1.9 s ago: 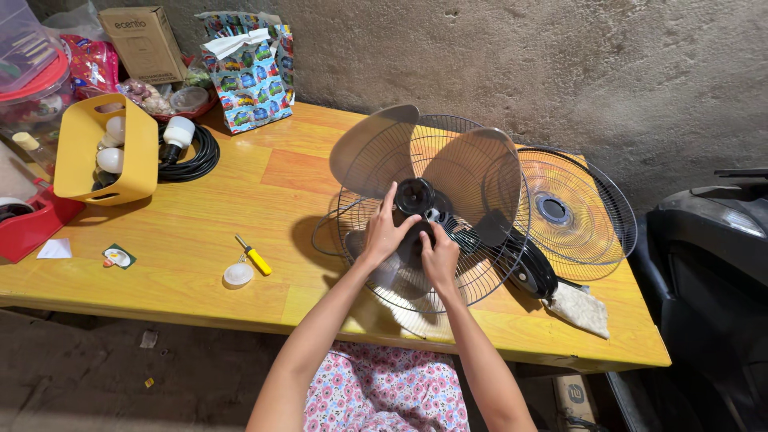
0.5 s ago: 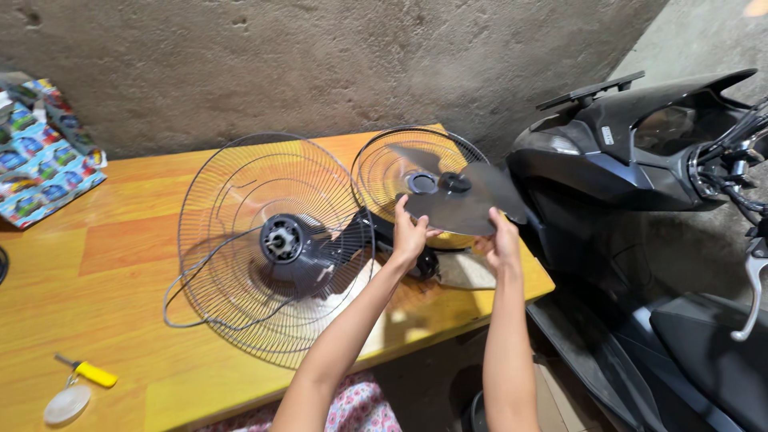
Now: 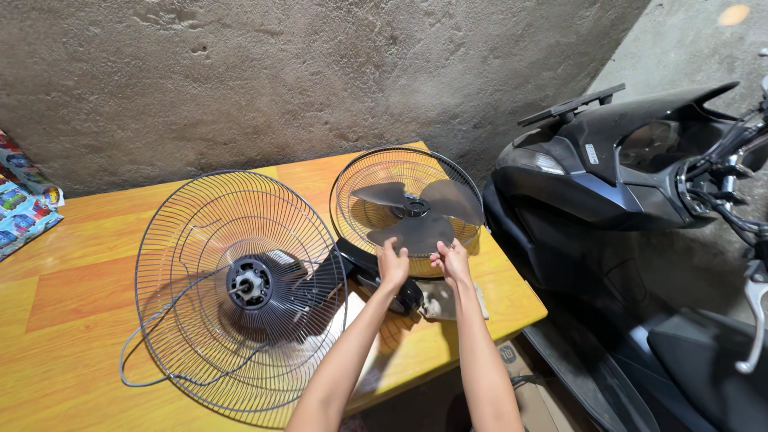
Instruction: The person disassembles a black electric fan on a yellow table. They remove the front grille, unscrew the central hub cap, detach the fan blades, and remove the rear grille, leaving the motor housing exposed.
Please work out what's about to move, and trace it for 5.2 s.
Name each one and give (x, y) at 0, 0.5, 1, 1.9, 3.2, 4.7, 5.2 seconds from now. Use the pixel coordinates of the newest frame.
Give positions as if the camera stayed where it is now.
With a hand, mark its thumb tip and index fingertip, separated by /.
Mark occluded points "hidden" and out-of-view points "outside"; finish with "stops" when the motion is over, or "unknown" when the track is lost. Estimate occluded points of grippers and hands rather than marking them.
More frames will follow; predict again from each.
gray plastic grille lock nut: (248, 286) (248, 286) (248, 286) (248, 286) (264, 291) stops
left hand: (404, 248)/(392, 237) (416, 255)/(405, 245) (414, 243)/(407, 231) (242, 305)/(225, 287) (279, 315)/(248, 265) (275, 307)/(247, 266) (281, 313)/(246, 266)
right hand: (438, 239)/(438, 236) (426, 237)/(427, 233) (416, 241)/(423, 253) (261, 294)/(264, 273) (270, 305)/(268, 271) (268, 298)/(273, 275) (274, 302)/(266, 275)

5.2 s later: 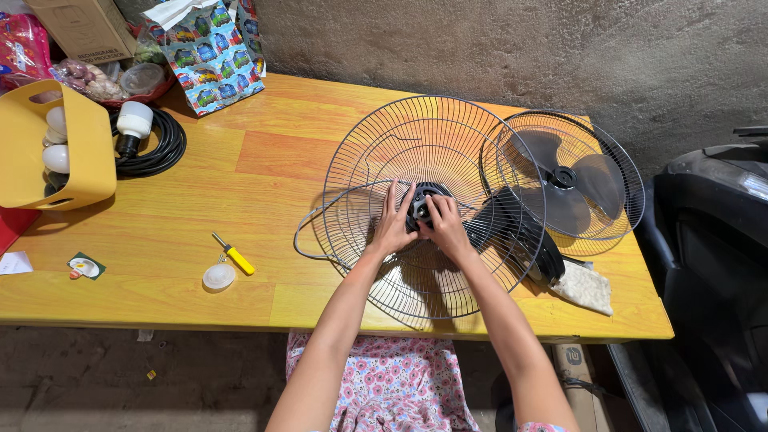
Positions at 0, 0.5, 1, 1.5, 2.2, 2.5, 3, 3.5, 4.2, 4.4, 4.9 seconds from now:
left hand: (422, 236)/(413, 182) (421, 233)/(415, 196) (422, 233)/(414, 199) (425, 232)/(413, 203) (417, 232)/(415, 196) (420, 233)/(415, 199) (426, 235)/(412, 210) (425, 237)/(411, 199) (426, 237)/(412, 210) (423, 236)/(410, 197) (424, 237)/(411, 206)
right hand: (421, 223)/(428, 197) (420, 226)/(444, 208) (422, 222)/(437, 206) stops

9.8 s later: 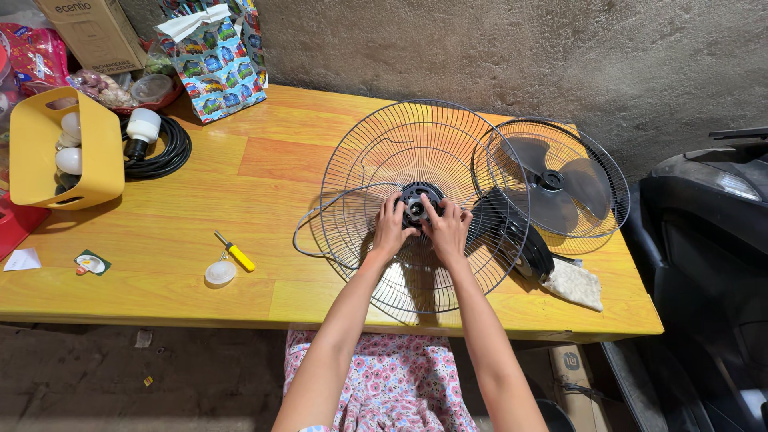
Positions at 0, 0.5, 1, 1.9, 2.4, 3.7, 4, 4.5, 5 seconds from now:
right hand: (423, 220)/(424, 195) (410, 222)/(432, 209) (422, 219)/(430, 202) (415, 219)/(428, 204) (425, 216)/(424, 195) (411, 219)/(427, 202) (415, 218)/(425, 202) (421, 214)/(423, 193) (408, 218)/(426, 202)

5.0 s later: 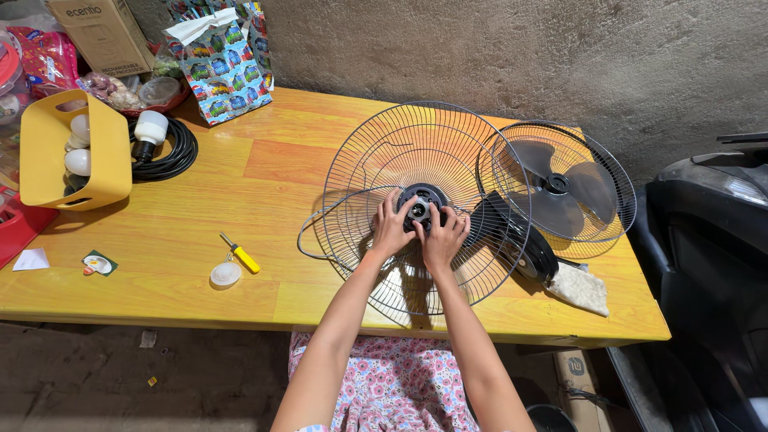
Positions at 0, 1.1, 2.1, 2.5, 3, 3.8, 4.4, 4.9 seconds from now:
left hand: (414, 235)/(413, 198) (419, 237)/(410, 203) (417, 236)/(407, 205) (420, 236)/(406, 208) (417, 223)/(411, 198) (424, 220)/(407, 215) (407, 219)/(407, 198) (419, 220)/(413, 201)
right hand: (414, 222)/(433, 205) (419, 221)/(432, 208) (420, 222)/(432, 204) (421, 217)/(429, 203) (424, 217)/(427, 199) (432, 230)/(428, 203) (417, 219)/(430, 200) (422, 221)/(424, 198)

